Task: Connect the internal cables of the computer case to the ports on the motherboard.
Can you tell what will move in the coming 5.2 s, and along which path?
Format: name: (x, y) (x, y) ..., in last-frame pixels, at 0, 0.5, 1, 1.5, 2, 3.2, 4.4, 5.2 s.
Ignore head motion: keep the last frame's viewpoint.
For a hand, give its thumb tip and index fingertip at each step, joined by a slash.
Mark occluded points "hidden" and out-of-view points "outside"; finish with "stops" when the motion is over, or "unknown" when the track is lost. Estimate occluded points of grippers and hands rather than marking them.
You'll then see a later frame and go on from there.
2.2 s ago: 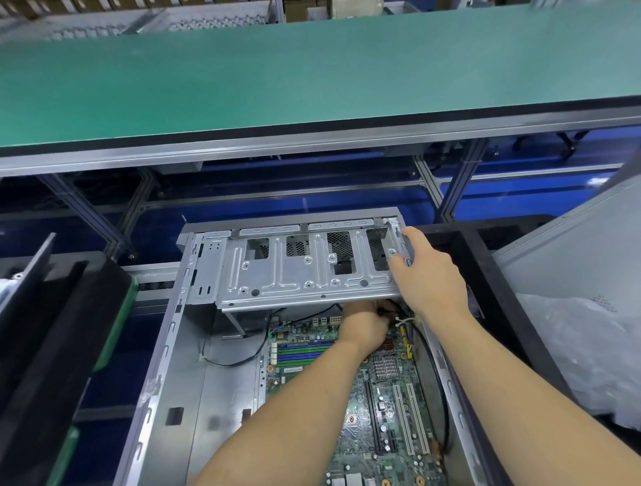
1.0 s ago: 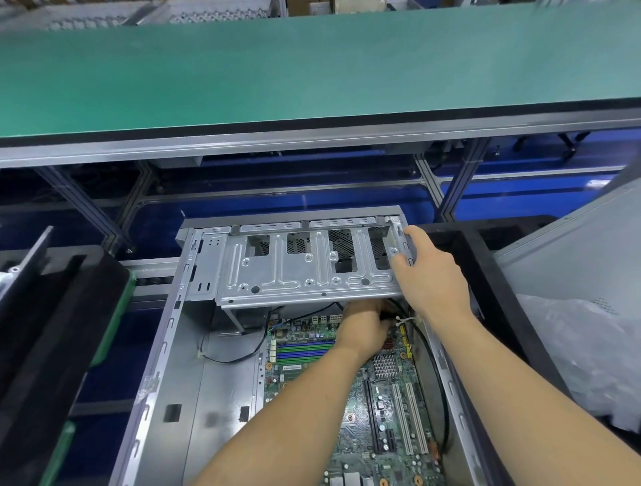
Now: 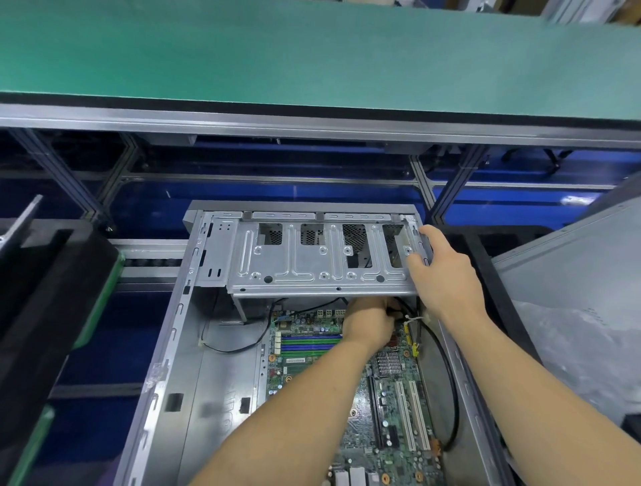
left hand: (389, 316)/(399, 310) (394, 313)/(403, 308) (393, 315)/(405, 311) (391, 315)/(405, 311) (385, 315)/(400, 313) (386, 316)/(400, 312) (387, 313)/(394, 306) (357, 302)/(356, 311)

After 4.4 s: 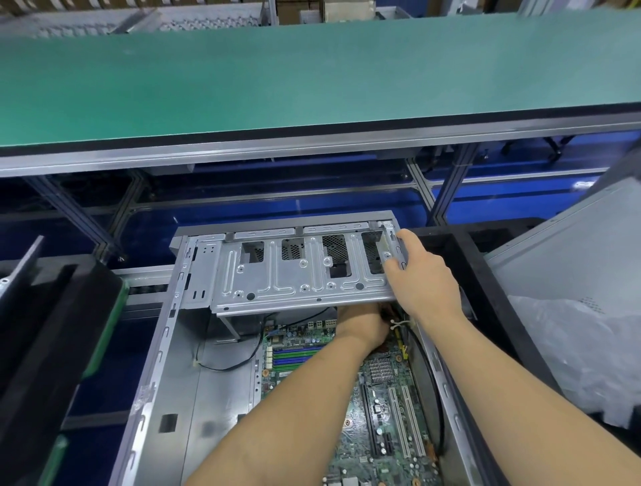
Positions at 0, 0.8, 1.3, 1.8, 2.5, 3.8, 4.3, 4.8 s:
thick black cable bundle with connectors: (393, 316) (397, 316) (397, 316) (397, 316) (395, 329) (398, 332) stops
thin black cable: (258, 344) (254, 345) (250, 348) (245, 354) (248, 349) stops
left hand: (378, 320)/(386, 312) (347, 311)/(348, 320) (372, 307)/(366, 321) (370, 306)/(362, 317) (397, 355)/(395, 343) (405, 348)/(397, 345) (402, 347)/(399, 341) (402, 342)/(402, 338)

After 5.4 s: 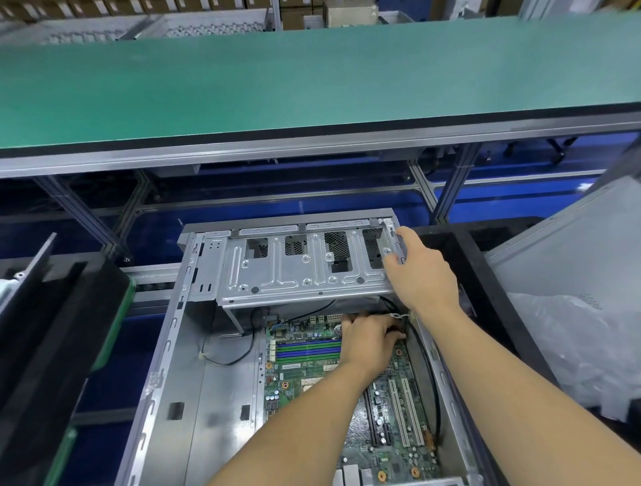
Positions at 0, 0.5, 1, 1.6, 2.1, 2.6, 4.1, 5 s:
left hand: (400, 326)/(404, 327) (402, 332)/(402, 329) (405, 336)/(400, 331) (401, 335)/(396, 331) (404, 338)/(397, 332) (404, 341)/(398, 336) (413, 348)/(405, 334) (401, 336)/(402, 328)

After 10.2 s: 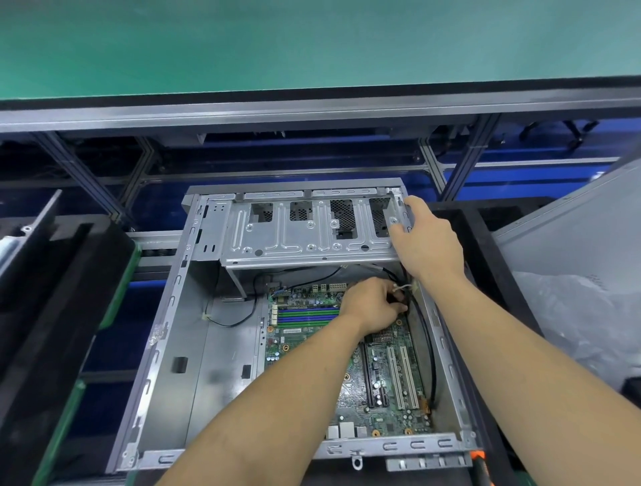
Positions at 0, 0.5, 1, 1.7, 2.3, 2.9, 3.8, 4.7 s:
thick black cable bundle with connectors: (403, 296) (402, 295) (400, 292) (377, 295) (390, 293) (388, 300) (384, 284) (392, 294)
left hand: (403, 306)/(398, 304) (403, 305)/(397, 304) (404, 302)/(401, 301) (366, 301)/(368, 298) (383, 304)/(388, 301) (393, 296)/(392, 297) (391, 287)/(376, 293) (385, 295)/(389, 297)

